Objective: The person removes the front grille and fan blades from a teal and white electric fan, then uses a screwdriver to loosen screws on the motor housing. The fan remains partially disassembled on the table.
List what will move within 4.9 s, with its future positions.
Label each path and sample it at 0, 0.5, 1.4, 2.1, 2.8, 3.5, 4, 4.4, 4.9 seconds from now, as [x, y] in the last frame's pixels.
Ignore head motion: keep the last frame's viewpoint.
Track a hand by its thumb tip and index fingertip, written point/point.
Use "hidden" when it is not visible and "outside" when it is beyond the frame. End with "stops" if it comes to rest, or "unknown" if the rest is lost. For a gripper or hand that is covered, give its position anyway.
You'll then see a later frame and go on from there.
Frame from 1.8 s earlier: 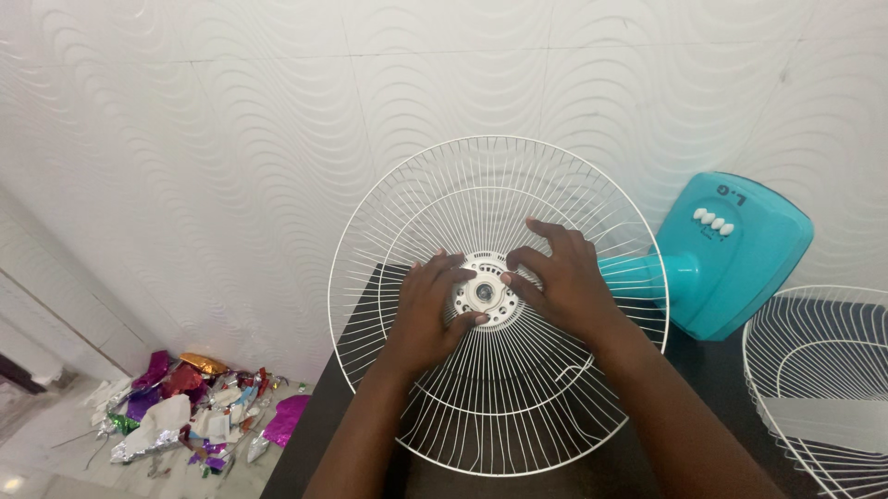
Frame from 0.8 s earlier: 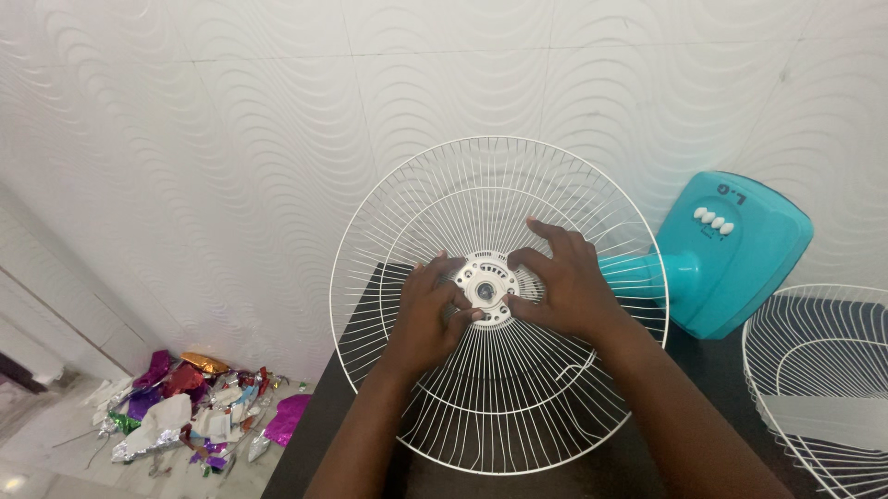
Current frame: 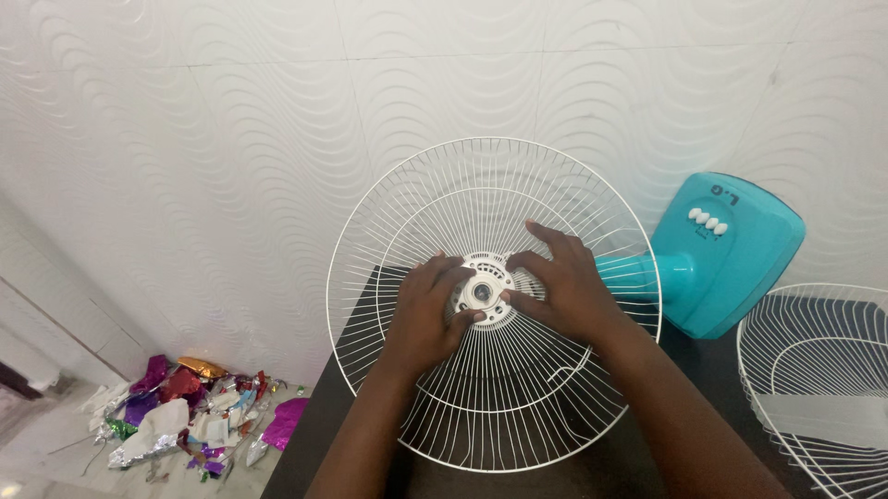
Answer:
white wire rear fan grille: [481, 291] [482, 291] [478, 299] [476, 301] [476, 310] [476, 310] [477, 314] [483, 321] [483, 321]
white plastic ring nut: [481, 292] [481, 295] [474, 306] [473, 311] [467, 321] [470, 318] [501, 312] [612, 325] [816, 356]
left hand: [486, 315]/[468, 272] [490, 311]/[466, 274] [495, 316]/[458, 309] [491, 325]/[457, 311] [482, 337]/[454, 318] [480, 334]/[452, 307] [510, 331]/[481, 305] [600, 351]/[580, 302] [777, 372]/[770, 324]
right hand: [505, 302]/[511, 271] [519, 310]/[521, 268] [540, 326]/[557, 289] [625, 300]/[613, 298] [626, 304]/[611, 299] [611, 301]/[624, 295] [600, 308]/[618, 281] [617, 324]/[612, 312] [812, 363]/[789, 358]

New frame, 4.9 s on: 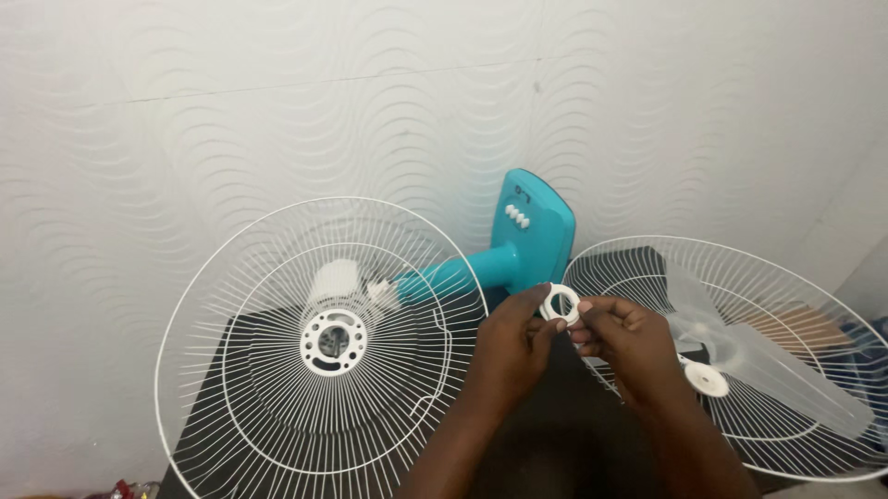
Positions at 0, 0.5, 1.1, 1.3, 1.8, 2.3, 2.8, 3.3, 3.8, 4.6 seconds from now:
white plastic ring nut: [561, 305] [642, 333] [710, 355] [710, 355] [701, 352] [695, 349] [693, 347] [692, 343] [682, 338] [682, 338]
left hand: [559, 322]/[549, 287] [651, 353]/[641, 316] [676, 373]/[658, 340] [676, 379]/[668, 347] [652, 366]/[661, 357] [675, 376]/[691, 351] [674, 381]/[691, 354] [665, 357]/[675, 335] [547, 309]/[558, 285] [337, 345]/[312, 319]
right hand: [589, 308]/[578, 307] [679, 340]/[670, 335] [753, 363]/[751, 366] [754, 363]/[751, 366] [747, 358]/[744, 358] [733, 361]/[736, 359] [725, 358]/[731, 357] [722, 324]/[742, 333] [564, 284]/[572, 280] [349, 343]/[354, 311]

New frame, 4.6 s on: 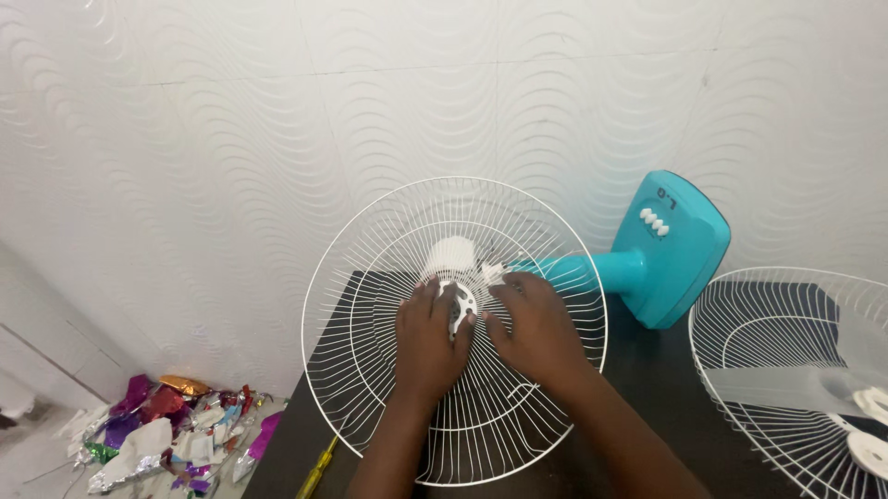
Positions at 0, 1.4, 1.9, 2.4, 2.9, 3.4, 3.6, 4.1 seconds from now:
left hand: [469, 316]/[449, 287] [411, 328]/[391, 298] [412, 329]/[391, 297] [364, 327]/[336, 303] [340, 327]/[299, 312] [309, 313]/[301, 306] [309, 318]/[302, 316] [310, 314]/[308, 312]
right hand: [484, 317]/[493, 287] [489, 327]/[497, 293] [503, 322]/[515, 294] [500, 320]/[510, 293] [552, 310]/[585, 266] [581, 289]/[593, 275] [589, 278]/[579, 276] [586, 287]/[574, 273]

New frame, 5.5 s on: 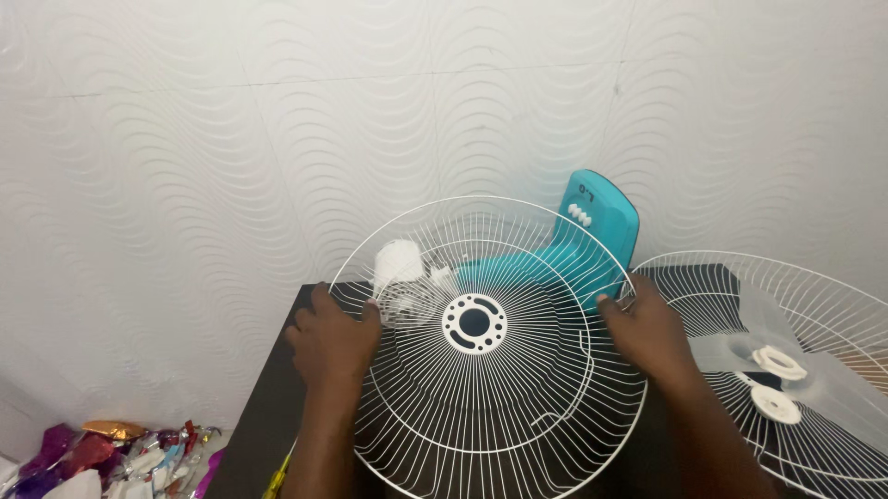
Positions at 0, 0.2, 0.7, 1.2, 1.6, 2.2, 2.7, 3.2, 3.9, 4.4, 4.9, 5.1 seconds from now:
white wire rear fan grille: [475, 323] [488, 324] [518, 321] [612, 327] [689, 332] [803, 371] [825, 384] [829, 376] [829, 368] [622, 347] stops
left hand: [373, 308]/[319, 291] [405, 312]/[356, 285] [429, 307]/[389, 282] [533, 317]/[500, 263] [610, 339]/[589, 282] [714, 361]/[698, 308] [734, 369]/[716, 324] [726, 359]/[710, 321] [726, 342]/[703, 314] [660, 320]/[648, 305] [516, 331]/[508, 318] [463, 343]/[455, 329]
right hand: [602, 302]/[621, 286] [594, 306]/[642, 273] [628, 327]/[669, 277] [711, 354]/[776, 305] [769, 379]/[837, 331] [884, 425]/outside outside outside outside [828, 357]/[865, 329] [587, 322]/[600, 302] [504, 335]/[515, 311]

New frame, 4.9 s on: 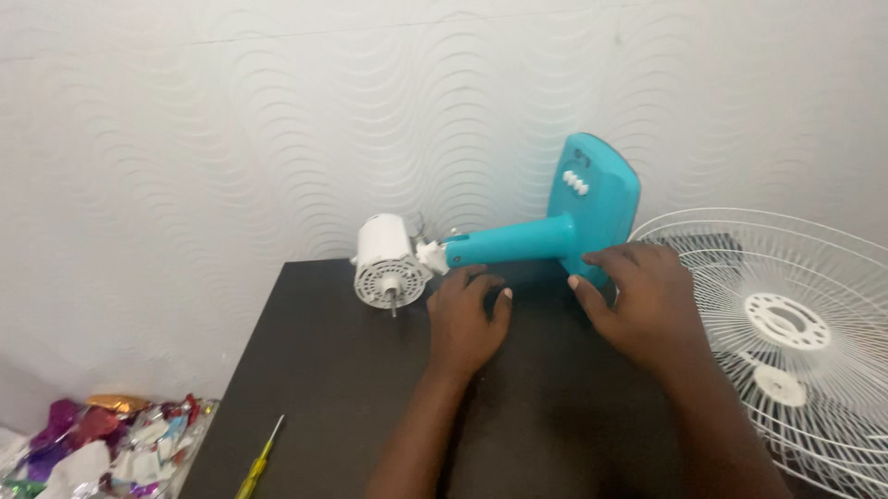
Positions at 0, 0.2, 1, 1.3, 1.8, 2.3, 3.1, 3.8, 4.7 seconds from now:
yellow screwdriver: [261, 460] [261, 460] hidden hidden [290, 446] [362, 379] [418, 302] [487, 283] [493, 278]
left hand: [505, 294]/[497, 281] [451, 307]/[443, 294] [304, 373]/[297, 358] [289, 398]/[272, 396] [313, 373]/[303, 385] [351, 337]/[356, 358] [394, 286]/[408, 303] [381, 296]/[388, 309] [388, 294]/[379, 315]
right hand: [576, 283]/[590, 261] [491, 297]/[502, 274] [348, 362]/[352, 338] [346, 387]/[348, 362] [349, 380]/[352, 364] [371, 394]/[361, 368] [431, 315]/[426, 312] [483, 262]/[486, 265] [481, 253]/[478, 260]

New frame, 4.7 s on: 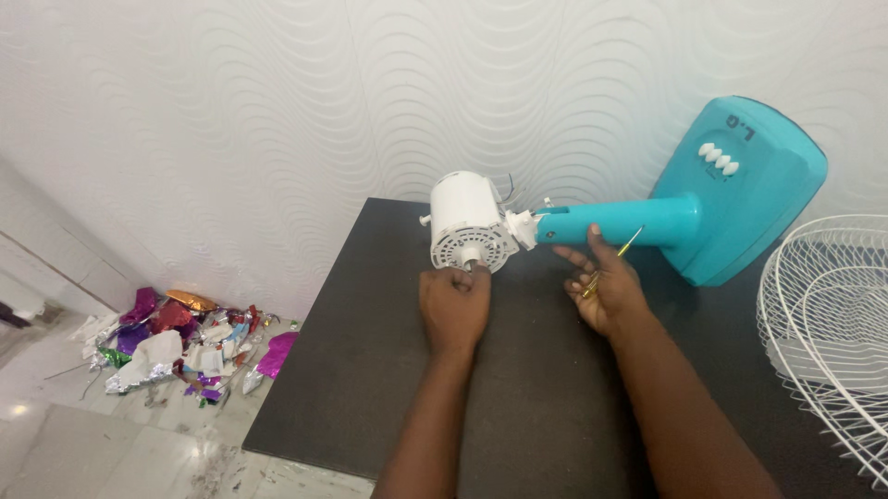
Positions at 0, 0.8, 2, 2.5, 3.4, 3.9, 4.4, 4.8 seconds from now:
white fan motor: [468, 223] [450, 224] [437, 229] [435, 227] [415, 225] [434, 224] stops
yellow screwdriver: [612, 262] [624, 262] [630, 255] [628, 253] [640, 256] [644, 254] [650, 250] [642, 252]
left hand: [482, 260]/[467, 280] [443, 258]/[449, 271] [434, 265]/[444, 271] [433, 263]/[441, 268] [422, 262]/[433, 264] [433, 260]/[443, 267] stops
right hand: [593, 228]/[583, 235] [616, 223]/[595, 232] [618, 220]/[602, 225] [623, 220]/[604, 231] [631, 223]/[614, 235] [621, 220]/[621, 239] [628, 220]/[615, 244] [627, 232]/[615, 265]

